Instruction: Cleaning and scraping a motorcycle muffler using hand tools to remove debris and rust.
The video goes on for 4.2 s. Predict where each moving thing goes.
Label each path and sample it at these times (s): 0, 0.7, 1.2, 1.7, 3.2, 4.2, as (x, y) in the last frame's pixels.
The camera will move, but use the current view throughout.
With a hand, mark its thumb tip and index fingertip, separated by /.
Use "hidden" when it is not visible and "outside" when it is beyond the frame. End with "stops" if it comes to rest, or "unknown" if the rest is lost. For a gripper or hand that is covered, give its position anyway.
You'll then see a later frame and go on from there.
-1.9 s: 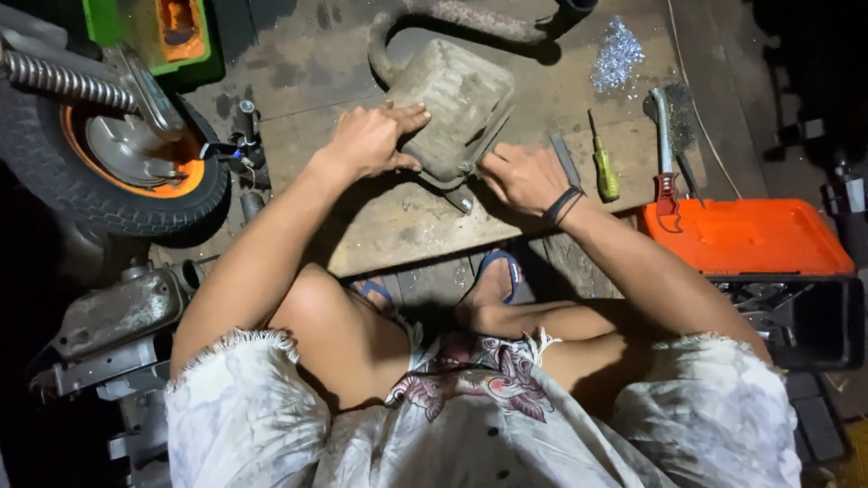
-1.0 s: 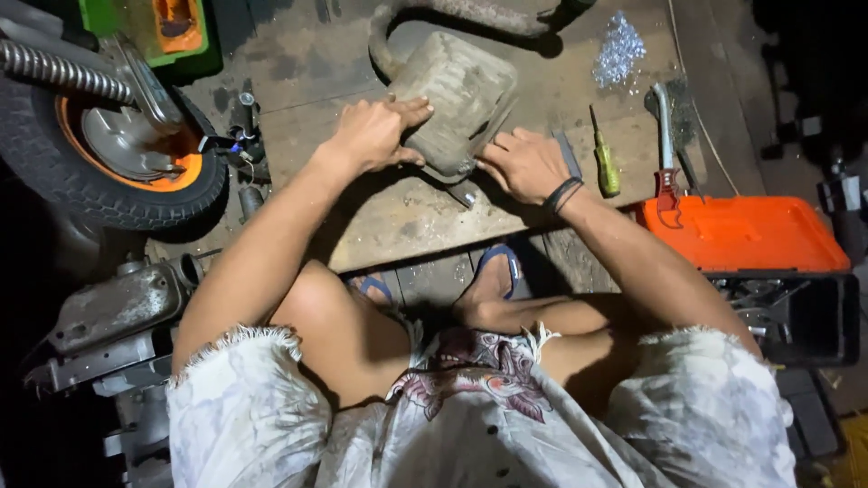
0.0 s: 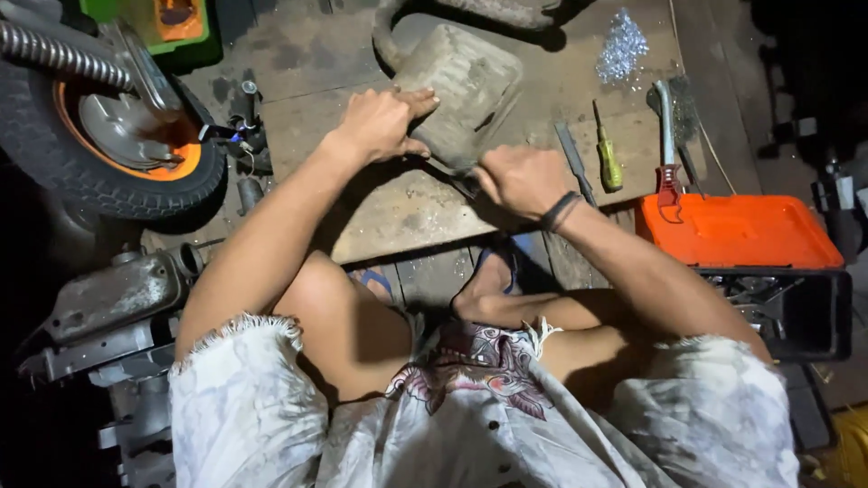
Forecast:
small dark wire brush: (471, 176) (477, 174) (555, 131) hidden (588, 138) (588, 138)
flat metal scraper: (574, 161) (574, 161) (567, 143) (561, 128) (505, 176) (501, 166)
left hand: (420, 149)/(434, 97) (429, 150)/(434, 97) (421, 145)/(431, 102) (436, 154)/(438, 88) (454, 165)/(465, 96) (455, 160)/(463, 91)
right hand: (481, 164)/(499, 167) (486, 157)/(499, 157) (565, 127)/(574, 126) (567, 147)/(582, 118) (494, 196)/(497, 174) (495, 182)/(499, 165)

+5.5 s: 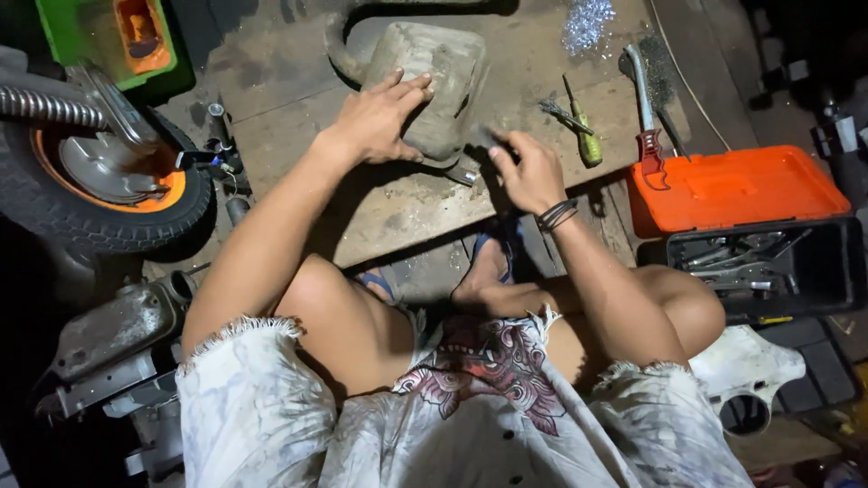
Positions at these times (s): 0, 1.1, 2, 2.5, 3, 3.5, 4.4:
flat metal scraper: (492, 141) (480, 144) (479, 158) (471, 165) (476, 157) (472, 175) (473, 172)
right hand: (499, 151)/(497, 132) (488, 149)/(494, 142) (494, 166)/(494, 149) (484, 167)/(499, 163) (494, 163)/(504, 151) (497, 182)/(500, 173) (485, 182)/(498, 175)

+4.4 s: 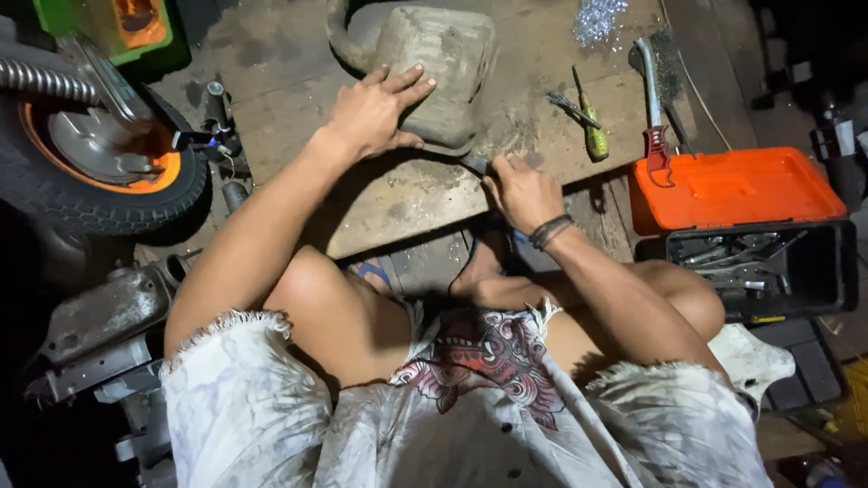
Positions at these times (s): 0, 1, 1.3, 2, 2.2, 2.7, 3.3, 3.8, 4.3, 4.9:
flat metal scraper: (477, 164) (481, 158) (481, 158) (480, 159) (483, 158) (493, 161) (492, 156) (504, 153) (490, 150) (489, 156)
right hand: (489, 175)/(503, 168) (490, 163)/(507, 158) (486, 162)/(507, 159) (491, 161)/(501, 151) (496, 163)/(518, 158) (503, 168)/(525, 159) (503, 156)/(512, 151) (517, 159)/(533, 144) (499, 155)/(518, 150) (501, 163)/(518, 155)

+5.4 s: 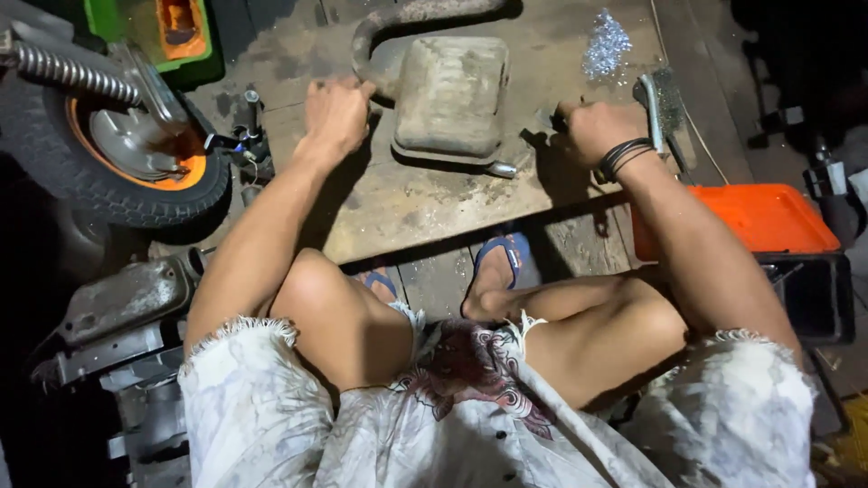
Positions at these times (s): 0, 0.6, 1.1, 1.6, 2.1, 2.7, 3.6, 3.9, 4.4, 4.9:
flat metal scraper: (559, 119) (560, 127) (555, 140) (552, 143) (571, 105) (524, 127) (498, 127) (506, 128) (503, 122) (504, 100)
left hand: (353, 114)/(368, 90) (377, 119)/(377, 86) (380, 96)/(379, 91) (379, 100)/(379, 91) (379, 112)/(383, 79) (380, 100)/(385, 87) (378, 105)/(385, 94) (378, 104)/(383, 94) (377, 106)/(384, 98) (379, 110)/(384, 103)
right hand: (565, 140)/(574, 120) (559, 143)/(559, 117) (569, 150)/(575, 133) (580, 159)/(576, 140) (587, 126)/(591, 103) (546, 134)/(545, 122) (532, 140)/(523, 124) (529, 131)/(523, 114) (524, 140)/(516, 113) (520, 128)/(519, 94)

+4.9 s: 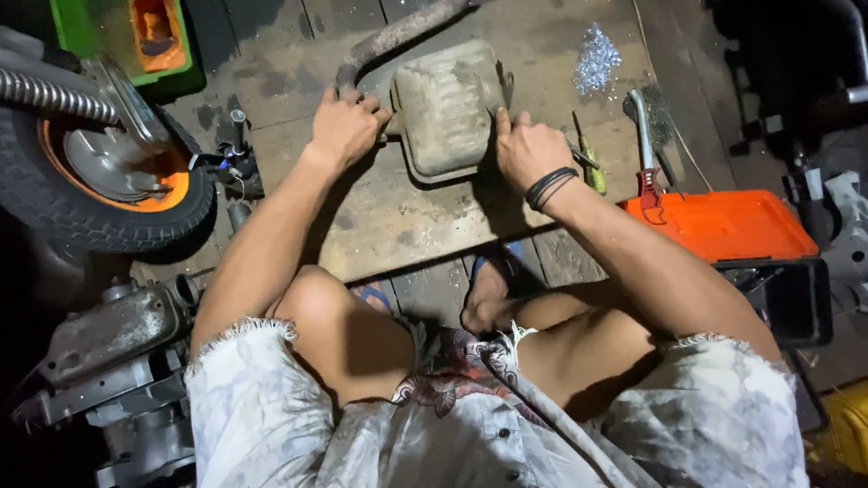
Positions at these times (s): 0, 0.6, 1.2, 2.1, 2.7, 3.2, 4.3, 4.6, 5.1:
metal muffler with curved pipe: (449, 110) (451, 113) (453, 113) (456, 114) (459, 113) (457, 114) (461, 115) (465, 106) (465, 97)
flat metal scraper: (495, 107) (499, 97) (496, 81) (486, 84) (489, 93) (483, 83) (480, 83) (571, 65) (599, 107)
left hand: (372, 118)/(377, 112) (386, 128)/(386, 125) (387, 130)/(397, 127) (387, 130)/(394, 127) (391, 131)/(394, 131) (391, 133)/(395, 129) (396, 139)/(397, 136) (389, 128)/(381, 114) (372, 95)/(339, 85)
right hand: (511, 134)/(509, 101) (518, 125)/(507, 105) (519, 117)/(508, 91) (501, 106)/(503, 111) (504, 123)/(503, 109) (499, 110)/(495, 85) (497, 120)/(505, 123) (543, 125)/(546, 116) (621, 138)/(625, 109)

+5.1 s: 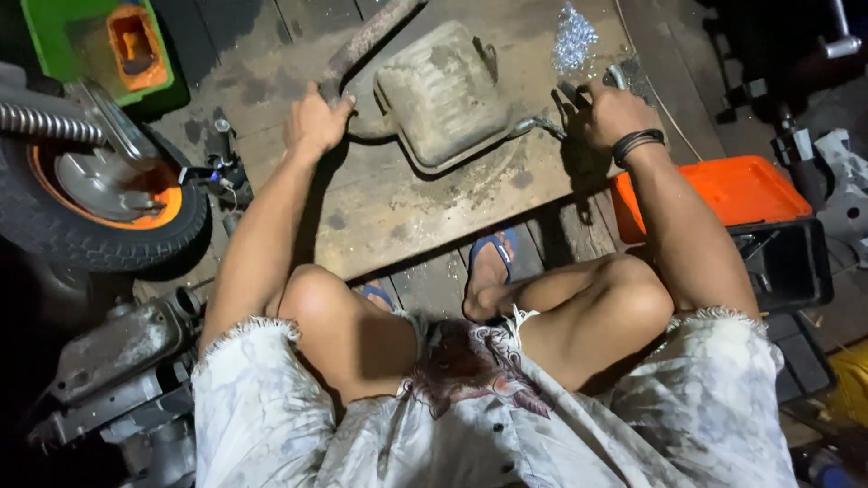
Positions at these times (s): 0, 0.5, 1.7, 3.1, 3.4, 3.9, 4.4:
metal muffler with curved pipe: (441, 96) (436, 105) (443, 67) (401, 68) (395, 71) (386, 75) (388, 80)
small dark wire brush: (549, 127) (549, 127) (549, 127) (549, 127) (549, 127) (482, 141) (403, 157)
flat metal scraper: (572, 95) (571, 106) (553, 96) (562, 88) (569, 107) (555, 113) (590, 150)
left hand: (348, 101)/(314, 94) (336, 100)/(305, 93) (373, 23)/outside (312, 41)/(271, 6) (301, 48)/(268, 18) (289, 52)/(255, 32) (280, 63)/(252, 52)
right hand: (596, 124)/(598, 95) (589, 131)/(584, 104) (573, 121)/(572, 104) (583, 104)/(589, 91) (589, 129)/(590, 111) (563, 137)/(560, 118) (425, 152)/(428, 143)

